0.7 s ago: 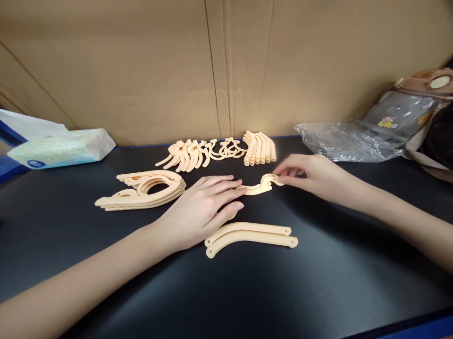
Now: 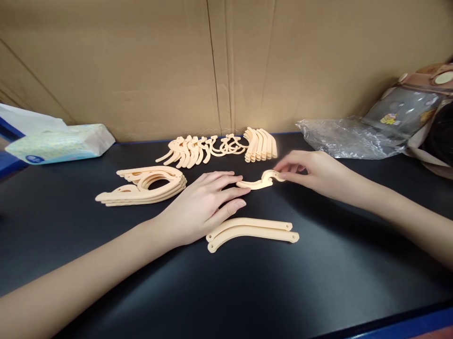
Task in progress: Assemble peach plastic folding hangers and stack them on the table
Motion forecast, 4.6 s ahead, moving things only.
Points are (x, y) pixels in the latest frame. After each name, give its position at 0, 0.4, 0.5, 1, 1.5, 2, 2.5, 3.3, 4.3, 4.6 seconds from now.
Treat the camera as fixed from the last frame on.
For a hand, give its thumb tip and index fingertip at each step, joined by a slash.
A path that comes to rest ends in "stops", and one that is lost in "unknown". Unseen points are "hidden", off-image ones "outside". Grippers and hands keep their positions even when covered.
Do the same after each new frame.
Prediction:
peach plastic hanger hook: (227, 212) (227, 212) (227, 212) (227, 212) (227, 212) (223, 203) (218, 199) (251, 237) (243, 220) (239, 193)
left hand: (242, 203)/(249, 192) (244, 203)/(250, 194) (243, 203)/(250, 194) (236, 193)/(246, 185) (225, 197)/(228, 202) (217, 213)/(230, 204) (216, 211)/(223, 206) (239, 273)/(247, 264) (233, 249)/(237, 247) (226, 223)/(223, 218)
right hand: (279, 174)/(275, 175) (280, 175)/(276, 174) (280, 176)/(276, 174) (282, 171)/(277, 170) (283, 168)/(275, 168) (280, 173)/(273, 172) (275, 182)/(268, 182) (262, 214)/(242, 209) (264, 206)/(251, 199) (263, 210)/(260, 199)

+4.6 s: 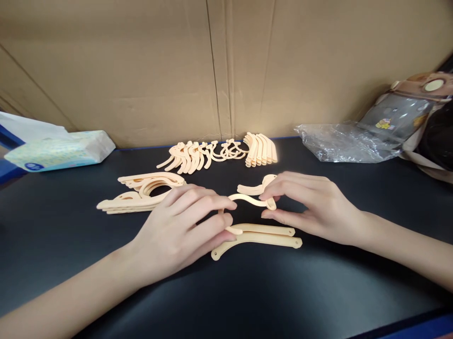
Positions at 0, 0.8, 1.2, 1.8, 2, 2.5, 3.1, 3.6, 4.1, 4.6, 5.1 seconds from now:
peach plastic hanger hook: (242, 199) (248, 196) (258, 186) (264, 183) (264, 182) (266, 181) (266, 181) (266, 182) (267, 180) stops
long curved peach hanger arm: (256, 237) (256, 237) (256, 237) (260, 252) (265, 250) (242, 237) (192, 220) (202, 223) (216, 231) (216, 219) (220, 217)
left hand: (231, 230)/(227, 225) (232, 223)/(233, 203) (232, 251)/(236, 226) (228, 246)/(229, 244) (229, 233)/(229, 233) (209, 185)/(214, 194) (211, 184)/(222, 201) (227, 219)/(228, 210) (238, 232)/(243, 227) (230, 225)/(246, 215) (231, 226)/(244, 219)
right hand: (267, 216)/(264, 205) (258, 215)/(252, 209) (260, 213)/(266, 214) (263, 203)/(268, 211) (266, 202)/(271, 211) (265, 201)/(269, 211) (264, 201)/(267, 210) (262, 201)/(264, 207) (262, 201)/(265, 206) (260, 200)/(261, 202) (260, 201)/(260, 202)

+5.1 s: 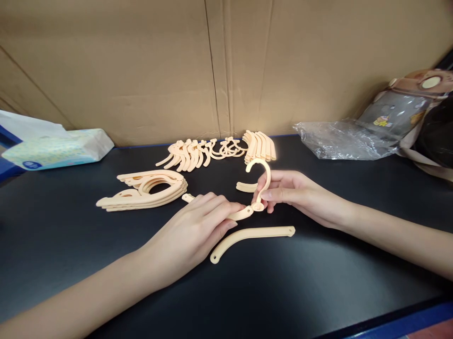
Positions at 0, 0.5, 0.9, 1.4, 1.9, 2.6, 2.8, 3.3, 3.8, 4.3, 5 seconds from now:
peach plastic hanger hook: (267, 173) (263, 177) (261, 182) (264, 179) (266, 178) (267, 179) (267, 179) (267, 180) (267, 182) (263, 190) (227, 171)
long curved peach hanger arm: (219, 213) (219, 213) (218, 214) (215, 213) (213, 213) (213, 213) (213, 214) (213, 214) (212, 214) (209, 215) (193, 219)
left hand: (230, 222)/(243, 215) (234, 225)/(248, 218) (233, 229)/(249, 219) (230, 226)/(246, 215) (229, 222)/(244, 212) (228, 222)/(245, 211) (228, 221)/(244, 212) (229, 222)/(245, 212) (229, 222)/(245, 211) (239, 225)/(242, 223) (227, 207)/(226, 206)
right hand: (258, 197)/(259, 198) (258, 202)/(256, 200) (257, 209)/(258, 206) (256, 205)/(258, 204) (254, 201)/(259, 203) (254, 201)/(262, 204) (253, 203)/(261, 204) (251, 201)/(261, 204) (256, 204)/(260, 206) (250, 220)/(253, 217) (252, 237)/(253, 236)

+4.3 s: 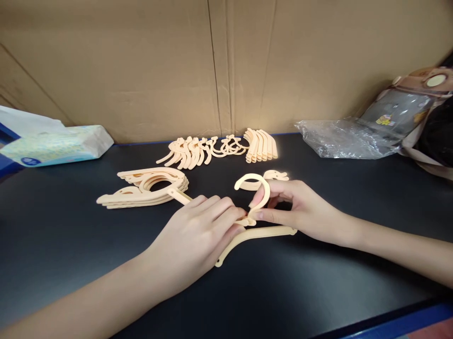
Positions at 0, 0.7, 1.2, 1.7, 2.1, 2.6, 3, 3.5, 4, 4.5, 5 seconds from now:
peach plastic hanger hook: (266, 188) (230, 169) (231, 173) (231, 183) (235, 186) (239, 189) (241, 190) (244, 190) (247, 190) stops
long curved peach hanger arm: (211, 213) (196, 217) (197, 234) (196, 238) (194, 239) (194, 244) (196, 248) (198, 246) (201, 246) stops
long curved peach hanger arm: (254, 233) (258, 227) (261, 226) (264, 223) (265, 221) (265, 224) (265, 229) (267, 232) stops
left hand: (241, 223)/(244, 221) (230, 204)/(229, 204) (230, 202)/(230, 214) (232, 202)/(234, 216) (234, 206)/(238, 215) (234, 211)/(237, 215) (238, 219)/(237, 226) (237, 219)/(236, 231) (239, 221)/(240, 231) (237, 223)/(240, 226) (237, 220)/(238, 230)
right hand: (253, 218)/(256, 215) (255, 235)/(255, 234) (260, 222)/(263, 227) (257, 228)/(268, 225) (256, 225)/(272, 223) (255, 229)/(274, 226) (252, 235)/(275, 231) (253, 239)/(275, 235) (253, 239)/(284, 237) (252, 240)/(290, 236) (253, 240)/(287, 237)

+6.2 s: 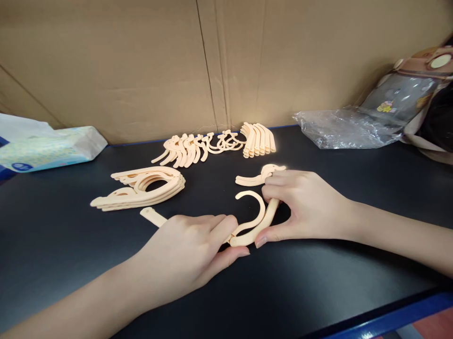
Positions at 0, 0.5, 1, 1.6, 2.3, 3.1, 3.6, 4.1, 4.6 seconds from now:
peach plastic hanger hook: (262, 205) (263, 208) (263, 211) (263, 212) (255, 211) (244, 209) (247, 211) (249, 201) (251, 199)
long curved peach hanger arm: (187, 234) (188, 235) (188, 237) (188, 239) (188, 241) (193, 243) (197, 245) (228, 256) (249, 240)
long curved peach hanger arm: (267, 218) (267, 221) (266, 223) (266, 227) (260, 227) (248, 218) (252, 219) (255, 203) (257, 195)
left hand: (242, 248)/(223, 249) (240, 251)/(224, 250) (240, 253)/(224, 254) (241, 259)/(222, 261) (243, 265)/(223, 264) (244, 263)/(224, 260) (245, 268)/(227, 263) (242, 268)/(229, 260) (237, 244)/(237, 237)
right hand: (253, 244)/(284, 214) (253, 248)/(282, 213) (253, 253)/(279, 215) (255, 259)/(279, 216) (254, 257)/(251, 192) (254, 237)/(250, 231) (256, 237)/(255, 233) (256, 223)/(260, 219) (271, 203)/(266, 210)

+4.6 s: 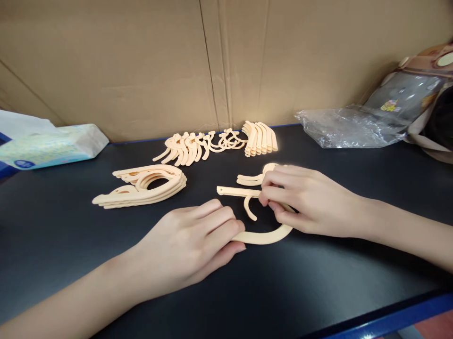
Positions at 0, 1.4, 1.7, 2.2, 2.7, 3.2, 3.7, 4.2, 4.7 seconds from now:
peach plastic hanger hook: (253, 198) (265, 208) (265, 208) (265, 208) (265, 208) (265, 208) (269, 209) hidden hidden
long curved peach hanger arm: (251, 238) (268, 217) stops
long curved peach hanger arm: (258, 194) (266, 192) (266, 192) (266, 192) (266, 192) (266, 192) (269, 193) (274, 193) hidden
peach hanger end piece with notch: (259, 180) (259, 180) (259, 180) (260, 180) (260, 181) (259, 185) (248, 184) (240, 209) (235, 206)
left hand: (239, 243)/(239, 235) (233, 225)/(238, 223) (230, 222)/(236, 222) (230, 221)/(235, 222) (228, 218)/(232, 212) (229, 218)/(232, 212) (235, 219)/(232, 222) (235, 229)/(238, 224) (218, 207)/(222, 211)
right hand: (273, 202)/(268, 209) (283, 178)/(279, 178) (287, 175)/(282, 169) (285, 179)/(284, 173) (282, 176)/(288, 174) (284, 175)/(288, 177) (278, 175)/(283, 180) (266, 196)/(272, 200) (257, 218)/(264, 211)

